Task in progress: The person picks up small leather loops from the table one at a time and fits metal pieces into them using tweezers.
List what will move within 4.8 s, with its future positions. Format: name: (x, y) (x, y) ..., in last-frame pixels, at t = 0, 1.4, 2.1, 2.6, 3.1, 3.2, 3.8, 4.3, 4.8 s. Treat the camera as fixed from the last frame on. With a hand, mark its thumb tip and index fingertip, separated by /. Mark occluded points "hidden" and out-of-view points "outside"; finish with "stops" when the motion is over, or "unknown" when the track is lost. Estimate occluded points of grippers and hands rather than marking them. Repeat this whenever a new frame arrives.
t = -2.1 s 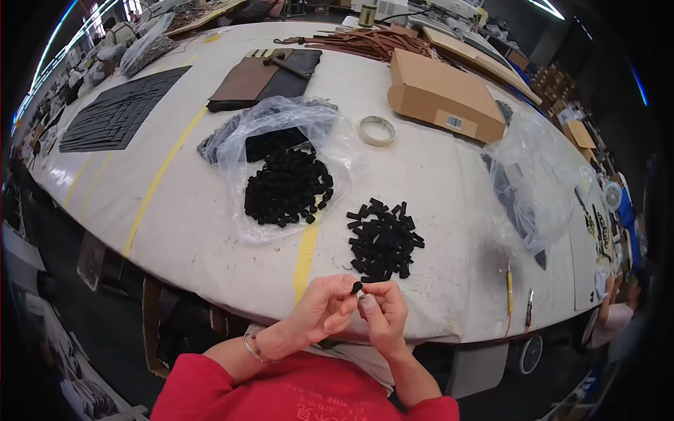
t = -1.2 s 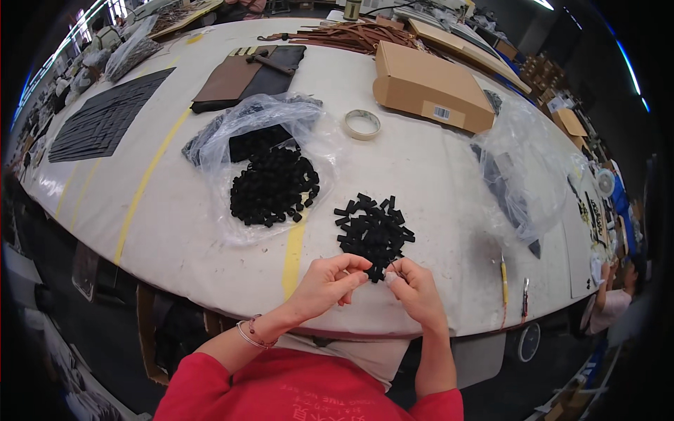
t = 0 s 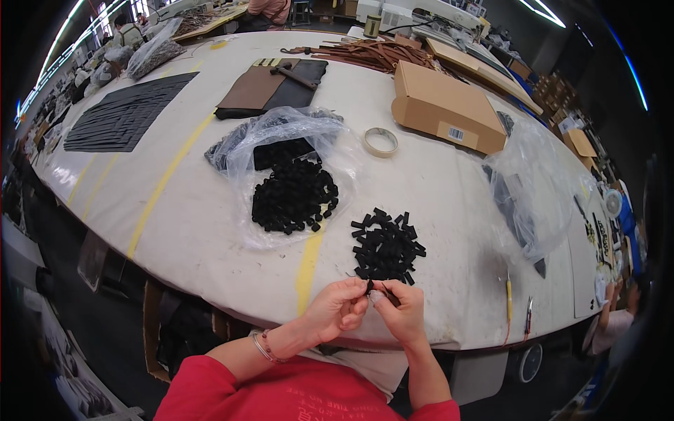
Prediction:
metal tweezers: (388, 295) (387, 318) hidden hidden hidden hidden hidden hidden (371, 295)
small black leather loop: (370, 285) (379, 294) hidden hidden (362, 279) (365, 279) (363, 289) (369, 305) (364, 289)
left hand: (361, 283)/(364, 292) (375, 300)/(374, 302) (367, 308)/(364, 311) (365, 285)/(359, 281) (358, 278)/(364, 277) (357, 277)/(363, 277) (358, 282)/(365, 285) (362, 298)/(370, 301) (355, 290)/(367, 288)
right hand: (376, 295)/(373, 284) (385, 293)/(379, 288) (378, 311)/(383, 304) (374, 275)/(375, 275) (372, 284)/(366, 287) (374, 283)/(369, 285) (372, 291)/(370, 296) (377, 307)/(376, 309) (371, 300)/(373, 301)

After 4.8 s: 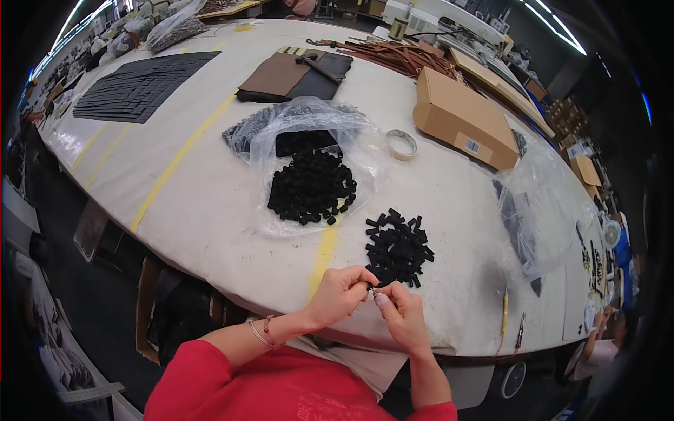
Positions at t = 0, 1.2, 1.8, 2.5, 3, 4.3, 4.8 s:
metal tweezers: (377, 293) (383, 297) (433, 254) (401, 283) (398, 289) (399, 291) (394, 296)
small black leather loop: hidden hidden hidden (383, 286) (383, 286) (380, 297) (375, 309)
left hand: (363, 286)/(374, 285) (363, 284)/(373, 300) (314, 217)/(329, 227) (378, 276)/(382, 278) (376, 285)/(376, 286) (373, 296)/(373, 296) (371, 310)/(371, 307)
right hand: (377, 298)/(378, 299) (381, 298)/(388, 291) (432, 255)/(435, 252) (391, 289)/(386, 287) (387, 290)/(388, 287) (385, 299)/(384, 291) (379, 310)/(385, 307)

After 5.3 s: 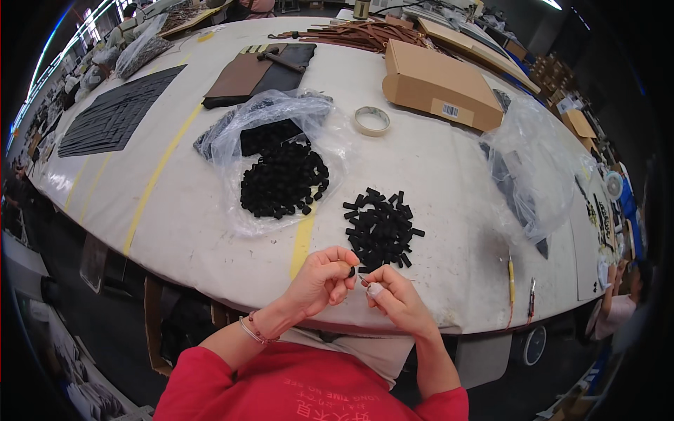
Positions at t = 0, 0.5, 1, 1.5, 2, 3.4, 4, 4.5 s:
metal tweezers: (365, 282) (360, 287) (361, 296) (375, 276) (367, 289) (366, 283) (424, 233) (391, 272)
small black leather loop: (351, 272) (352, 278) (355, 287) (353, 264) (361, 282) (356, 277) hidden hidden
left hand: (348, 269)/(353, 266) (346, 277)/(355, 275) (352, 286)/(361, 285) (343, 262)/(353, 258) (356, 279)/(366, 277) (347, 271)/(353, 282) (313, 217)/(322, 230) (365, 270)/(369, 272)
right hand: (373, 285)/(367, 282) (367, 290)/(361, 288) (367, 297)/(369, 299) (379, 279)/(375, 277) (375, 291)/(371, 290) (368, 285)/(368, 275) (425, 240)/(427, 235) (382, 282)/(378, 279)

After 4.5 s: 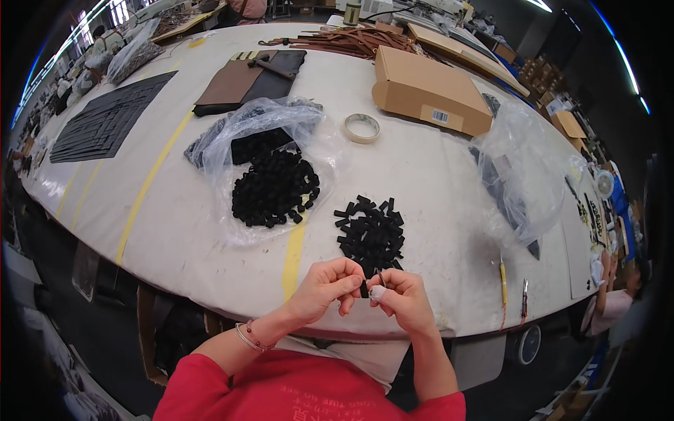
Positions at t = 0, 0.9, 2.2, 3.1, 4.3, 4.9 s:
metal tweezers: (382, 280) (374, 291) (371, 293) (353, 291) (363, 280) (347, 289)
small black leather loop: (364, 288) (364, 287) (354, 308) (342, 285) (355, 277) (337, 285)
left hand: (357, 278)/(361, 280) (357, 278)/(357, 285) (348, 308)/(347, 305) (336, 285)/(346, 282) (333, 274)/(342, 278) (322, 272)/(328, 283)
right hand: (374, 290)/(370, 286) (369, 288)/(371, 285) (362, 309)/(362, 302) (359, 298)/(353, 294) (363, 282)/(362, 273) (358, 295)/(360, 287)

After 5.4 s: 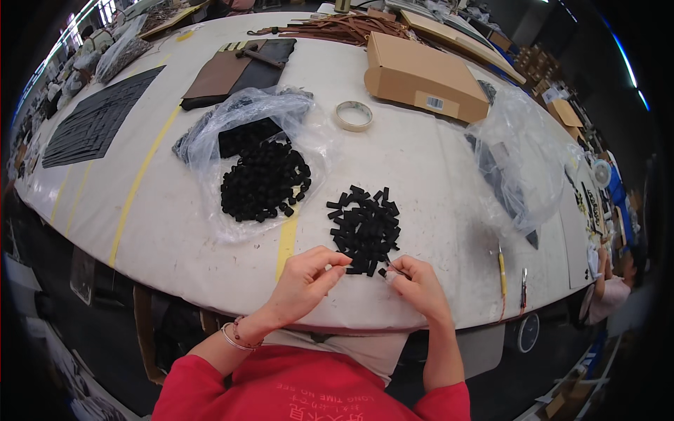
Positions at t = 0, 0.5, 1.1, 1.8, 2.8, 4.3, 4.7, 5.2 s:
metal tweezers: (399, 270) (379, 270) (369, 281) (368, 283) (375, 276) (356, 281) (345, 291) (348, 289)
small black leather loop: (382, 273) (354, 270) (352, 273) (352, 275) (354, 283) (340, 280) stops
left hand: (338, 265)/(344, 261) (345, 266)/(349, 267) (343, 273)/(347, 273) (346, 283)/(343, 276) (350, 285)/(348, 284) (337, 278)/(336, 276) (333, 284)/(342, 281) (335, 284)/(343, 278)
right hand: (394, 272)/(397, 271) (358, 277)/(359, 273) (358, 280)/(358, 277) (358, 281)/(360, 277) (362, 286)/(361, 280) (358, 287)/(356, 288) (354, 296)/(348, 298) (352, 295)/(350, 294)

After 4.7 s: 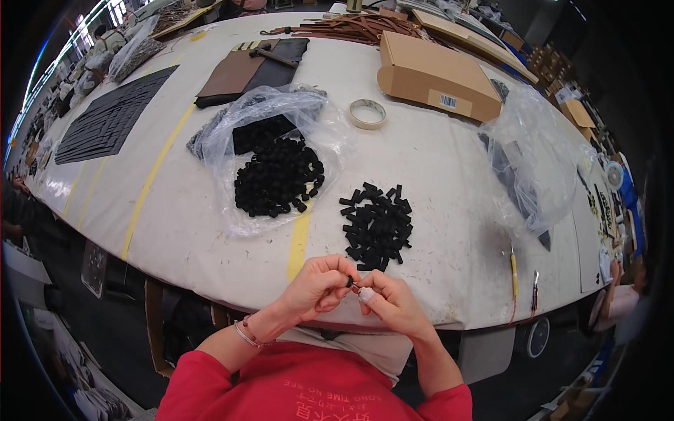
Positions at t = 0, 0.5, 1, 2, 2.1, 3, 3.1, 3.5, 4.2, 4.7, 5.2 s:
metal tweezers: (357, 287) (360, 286) (369, 282) (390, 207) (386, 221) (383, 271) (382, 271) (368, 295) (374, 287) (365, 279) (356, 298)
small black leather loop: hidden hidden hidden (371, 226) (371, 226) (365, 275) (364, 276) (361, 286) (359, 304) (348, 278) (347, 291)
left hand: (345, 280)/(354, 278) (347, 280)/(355, 275) (350, 273)/(360, 288) (329, 241)/(336, 240) (335, 243)/(341, 242) (354, 282)/(354, 282) (353, 284)/(352, 284) (357, 280)/(355, 282) (356, 303)/(356, 300) (346, 276)/(349, 270) (342, 289)/(351, 286)
right hand: (365, 293)/(360, 295) (364, 292)/(361, 291) (372, 288)/(373, 276) (380, 230)/(382, 207) (376, 239)/(379, 216) (369, 281)/(369, 279) (368, 280)/(369, 279) (368, 287)/(370, 283) (366, 304)/(368, 298) (369, 291)/(366, 285) (363, 302)/(359, 302)

